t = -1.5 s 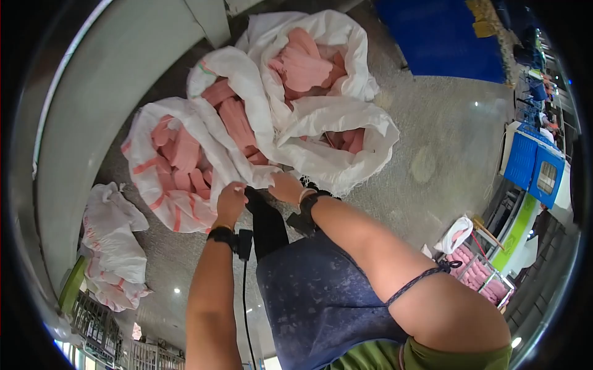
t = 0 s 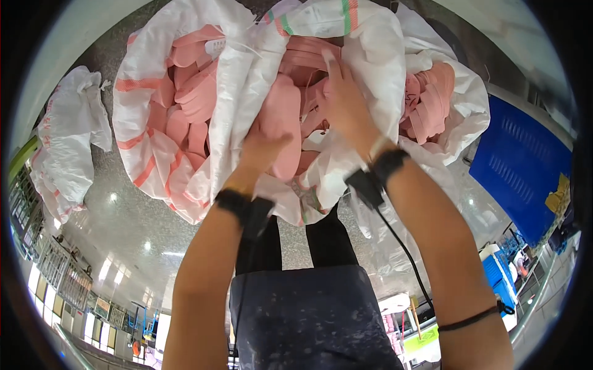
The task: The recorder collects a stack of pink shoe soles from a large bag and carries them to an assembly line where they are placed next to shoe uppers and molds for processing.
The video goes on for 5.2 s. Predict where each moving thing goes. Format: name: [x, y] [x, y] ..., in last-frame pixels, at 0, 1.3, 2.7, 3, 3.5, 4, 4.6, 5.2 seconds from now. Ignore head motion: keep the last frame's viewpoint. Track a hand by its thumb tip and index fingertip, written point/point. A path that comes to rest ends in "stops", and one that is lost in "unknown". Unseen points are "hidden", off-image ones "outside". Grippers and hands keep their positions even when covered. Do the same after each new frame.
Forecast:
thick tied bundle of pink soles: [281, 125] hidden [263, 367] outside outside outside [197, 368] [219, 369]
small bundle of pink soles: hidden [306, 64] [356, 171] [241, 263] [163, 315] [146, 325] [178, 365] outside
right hand: [321, 90]/[329, 58] [307, 87]/[318, 67] [320, 161]/[321, 140] [144, 307]/[143, 285] [163, 354]/[156, 343] [152, 333]/[147, 327] [177, 369]/[178, 366] outside

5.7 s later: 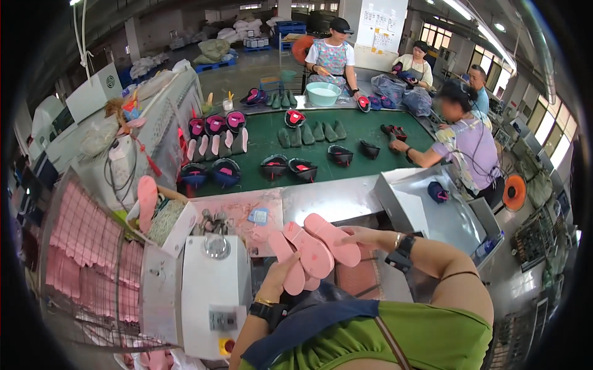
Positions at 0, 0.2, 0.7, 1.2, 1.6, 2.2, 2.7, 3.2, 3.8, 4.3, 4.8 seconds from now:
thick tied bundle of pink soles: [309, 251] [298, 221] [304, 189] stops
small bundle of pink soles: [332, 239] [319, 212] [312, 204] [320, 189] [331, 183] stops
fanned stack of pink soles: [286, 262] [280, 232] [276, 221] [289, 222] [299, 206] [302, 198] [311, 197] [311, 205] [320, 213] [329, 205] [330, 200]
thin white binding string: hidden hidden hidden hidden hidden [292, 193] [303, 192] [295, 210] [283, 213] [284, 199] hidden
left hand: [296, 254]/[301, 255] [289, 224]/[291, 227] [280, 214]/[276, 218] [282, 216]/[280, 217] [296, 199]/[295, 198] [295, 204]/[288, 200] [303, 201]/[300, 198] [297, 218]/[295, 218] [281, 215]/[286, 217] [281, 196]/[277, 195] [157, 214]/[152, 218]
right hand: [337, 242]/[331, 235] [321, 210]/[315, 210] [315, 196]/[313, 200] [310, 183]/[311, 181] [303, 202]/[296, 197] [300, 192]/[294, 199] [308, 188]/[303, 199] [309, 193]/[305, 210] [321, 202]/[312, 218] [329, 194]/[323, 207] [345, 183]/[336, 185]

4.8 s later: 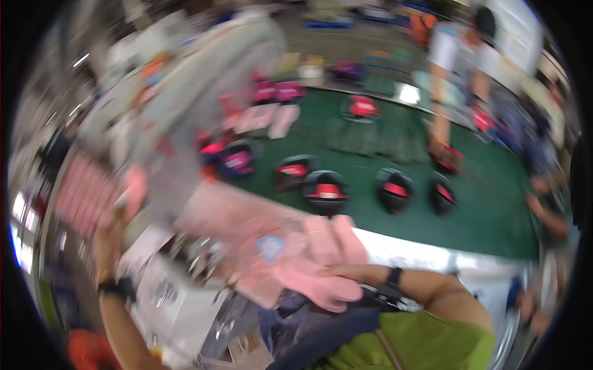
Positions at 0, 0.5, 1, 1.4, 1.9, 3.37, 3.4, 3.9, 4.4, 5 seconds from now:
fanned stack of pink soles: [317, 282] [323, 284] [282, 294] [274, 315] [283, 321] [291, 333] [291, 331] [294, 331] [287, 335] [279, 335]
thin stack of pink soles: hidden hidden hidden hidden [299, 310] [296, 258] stops
single pink sole: hidden hidden hidden hidden hidden hidden hidden [278, 315] [246, 264] [221, 252]
left hand: [119, 226]/[119, 225] [102, 237]/[108, 248] [264, 308]/[268, 287] [252, 314]/[267, 298] [274, 314]/[287, 304] [282, 329]/[292, 319] [282, 330]/[292, 319] [279, 328]/[287, 319] [280, 333]/[289, 322] [268, 340]/[274, 331]
right hand: [357, 265]/[341, 264] [328, 262]/[315, 256] [281, 292]/[278, 280] [277, 315]/[284, 296] [288, 321]/[289, 301] [374, 192]/[374, 184] [352, 211]/[349, 202] [292, 320]/[285, 309] [241, 259]/[237, 249] [225, 258]/[233, 257]

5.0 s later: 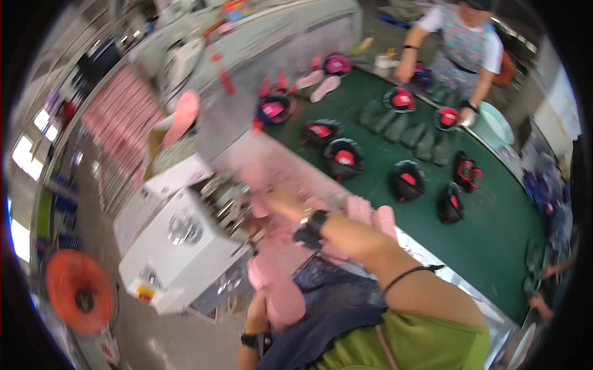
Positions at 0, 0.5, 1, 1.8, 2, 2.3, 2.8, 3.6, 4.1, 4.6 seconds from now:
fanned stack of pink soles: [277, 289] [288, 280] [292, 276] [293, 281] [293, 283] [292, 283] [291, 276] hidden hidden hidden
single pink sole: [256, 188] [355, 133] [373, 121] [361, 136] [360, 133] [358, 124] [369, 103] [348, 82] [354, 77] [355, 98]
left hand: [266, 290]/[274, 284] [282, 275]/[291, 271] [286, 271]/[296, 276] [285, 277]/[297, 282] [283, 278]/[295, 282] stops
right hand: [258, 194]/[264, 197] [343, 142]/[352, 142] [365, 127]/[371, 127] [357, 148]/[362, 145] [355, 146]/[360, 143] [352, 134]/[358, 132] [358, 108]/[365, 108] [347, 95]/[350, 94] [347, 88]/[353, 88] [348, 102]/[353, 99]

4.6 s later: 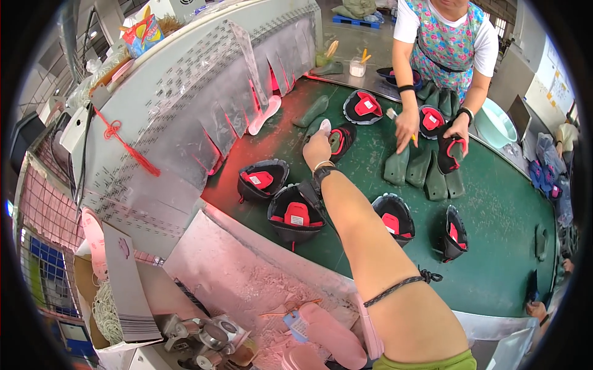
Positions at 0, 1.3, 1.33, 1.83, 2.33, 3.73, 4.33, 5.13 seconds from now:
single pink sole: [322, 131] [310, 138] stops
single pink sole: hidden hidden hidden outside outside [378, 151] [369, 158] [369, 158]
single pink sole: hidden hidden hidden hidden hidden hidden outside [254, 322]
right hand: [314, 139]/[320, 133] [321, 341]/[314, 329] [325, 357]/[318, 345] [277, 339]/[277, 329] [269, 330]/[270, 311] [340, 178]/[346, 163] outside [263, 327]/[262, 316]

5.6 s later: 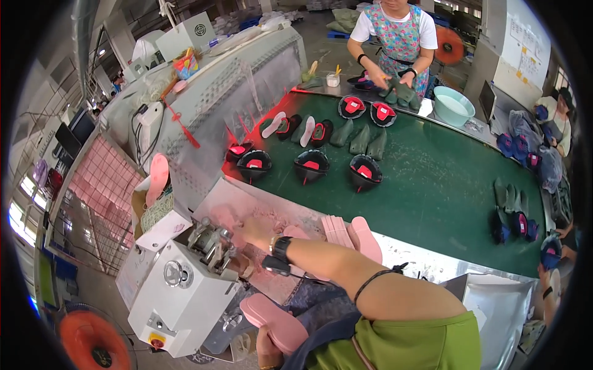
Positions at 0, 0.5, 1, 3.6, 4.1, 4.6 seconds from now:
single pink sole: [227, 223] [298, 169] [336, 162] [331, 131] [342, 138] [322, 164]
right hand: [234, 231]/[242, 227] [297, 181]/[302, 178] [332, 171]/[338, 167] [330, 142]/[335, 136] [341, 149]/[345, 144] [327, 177]/[329, 171]

